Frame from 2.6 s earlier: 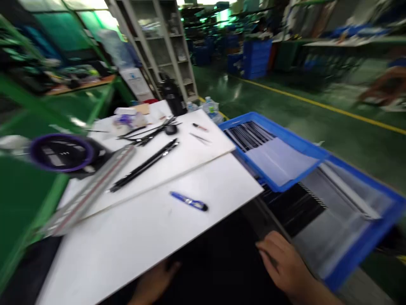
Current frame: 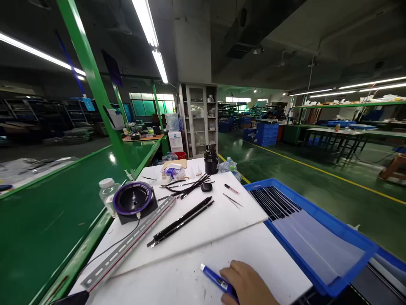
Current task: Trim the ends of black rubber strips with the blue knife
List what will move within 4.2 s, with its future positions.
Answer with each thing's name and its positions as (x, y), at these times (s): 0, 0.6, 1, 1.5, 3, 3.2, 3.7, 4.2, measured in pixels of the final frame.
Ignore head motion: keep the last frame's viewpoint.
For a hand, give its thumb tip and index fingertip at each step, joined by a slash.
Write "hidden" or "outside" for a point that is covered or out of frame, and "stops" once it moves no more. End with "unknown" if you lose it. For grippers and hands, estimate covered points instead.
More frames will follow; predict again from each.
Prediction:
blue utility knife: (219, 281) (226, 193) (220, 202) (222, 200) (227, 201) (226, 202) (232, 204) (229, 204)
black rubber strip: hidden hidden hidden hidden (189, 274) (189, 272) (196, 270) (184, 257)
right hand: (228, 300)/(220, 278) (222, 201)/(220, 203) (219, 207)/(219, 210) (220, 205)/(221, 204) (218, 209)/(214, 213) (217, 207)/(215, 211) (226, 202)/(218, 208) (218, 209)/(217, 214)

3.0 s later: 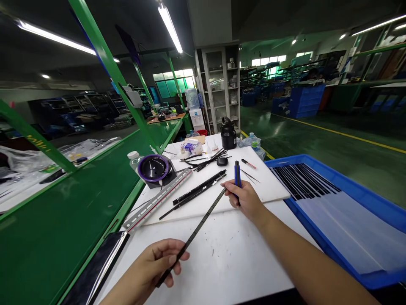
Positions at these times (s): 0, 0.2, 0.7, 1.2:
black rubber strip: (192, 236) (193, 235) (198, 234) (190, 221)
left hand: (181, 250)/(185, 249) (188, 241)/(193, 238) (193, 242)/(195, 238) (185, 234)/(183, 234)
right hand: (224, 182)/(222, 185) (225, 181)/(223, 184) (232, 176)/(225, 181) (225, 182)/(224, 187)

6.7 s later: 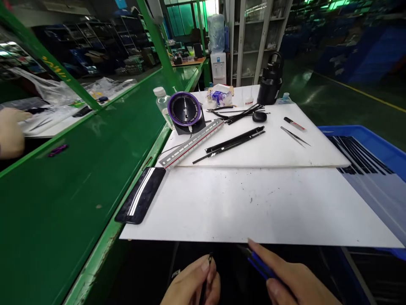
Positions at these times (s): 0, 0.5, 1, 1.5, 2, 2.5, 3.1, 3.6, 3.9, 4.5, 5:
blue utility knife: (261, 267) (223, 243) hidden hidden hidden hidden hidden hidden hidden (251, 254) (252, 254)
black rubber strip: hidden (203, 257) (215, 252) (225, 243) stops
right hand: (268, 281)/(245, 241) (245, 277)/(219, 239) (252, 273)/(228, 237) (252, 269)/(227, 236) (252, 269)/(228, 237) (254, 270)/(228, 238) (254, 268)/(229, 237) (253, 269)/(229, 236) (251, 265)/(228, 236) (251, 270)/(228, 236) (252, 265)/(228, 235)

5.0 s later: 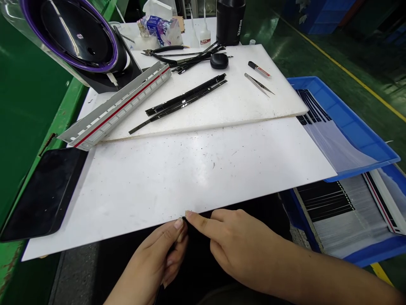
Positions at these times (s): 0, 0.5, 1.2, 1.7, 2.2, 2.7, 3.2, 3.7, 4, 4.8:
black rubber strip: (185, 220) (185, 220) (185, 220) (169, 249) (179, 231) (183, 221) stops
left hand: (184, 219)/(177, 252) (183, 218)/(176, 252) (183, 218)/(178, 250) (175, 227)/(185, 247) (179, 221)/(183, 245) (184, 220)/(178, 251) (183, 221)/(177, 253) (183, 222)/(180, 252) (185, 220)/(177, 254) (185, 221)/(177, 254)
right hand: (213, 237)/(185, 215) (216, 240)/(188, 214) (215, 240)/(188, 215) (224, 242)/(197, 208) (216, 240)/(188, 217) (218, 242)/(187, 219) (217, 243)/(188, 217) (217, 245)/(187, 218) (216, 246)/(188, 216) (214, 247)/(186, 216)

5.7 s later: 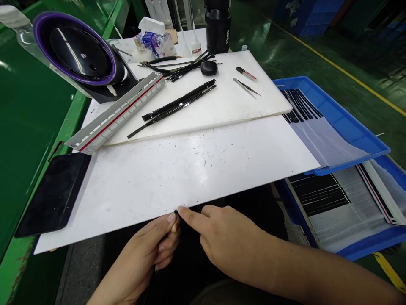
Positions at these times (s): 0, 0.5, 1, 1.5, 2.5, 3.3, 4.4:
black rubber strip: (176, 214) (177, 215) (175, 215) (177, 213) (176, 213) (176, 215) (165, 235)

